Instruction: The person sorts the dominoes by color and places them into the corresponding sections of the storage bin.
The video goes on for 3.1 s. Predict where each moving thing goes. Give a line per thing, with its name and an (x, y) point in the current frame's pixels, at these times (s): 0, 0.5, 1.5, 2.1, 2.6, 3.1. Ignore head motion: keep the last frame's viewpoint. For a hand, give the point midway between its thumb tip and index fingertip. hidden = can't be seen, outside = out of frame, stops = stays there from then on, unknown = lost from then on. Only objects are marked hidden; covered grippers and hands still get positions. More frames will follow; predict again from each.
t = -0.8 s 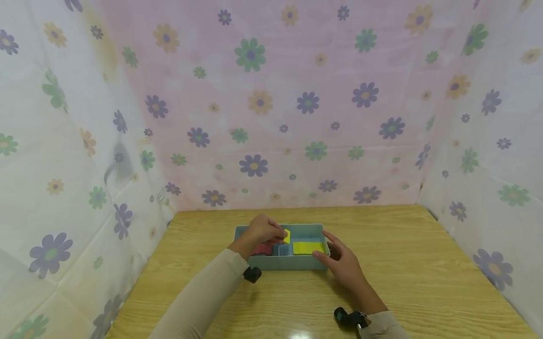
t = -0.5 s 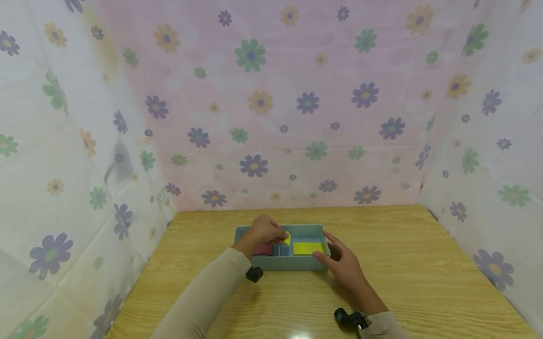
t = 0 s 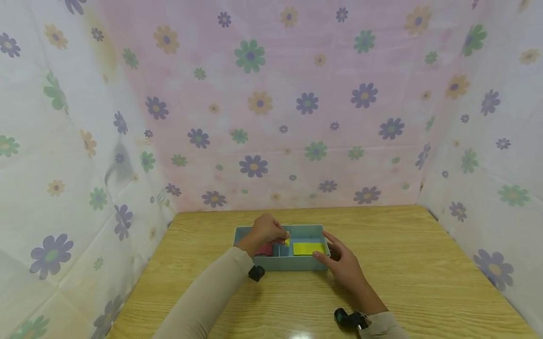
yellow domino: (287, 241) (287, 241) (290, 252) stops
left hand: (293, 237) (294, 237) (308, 228) unknown

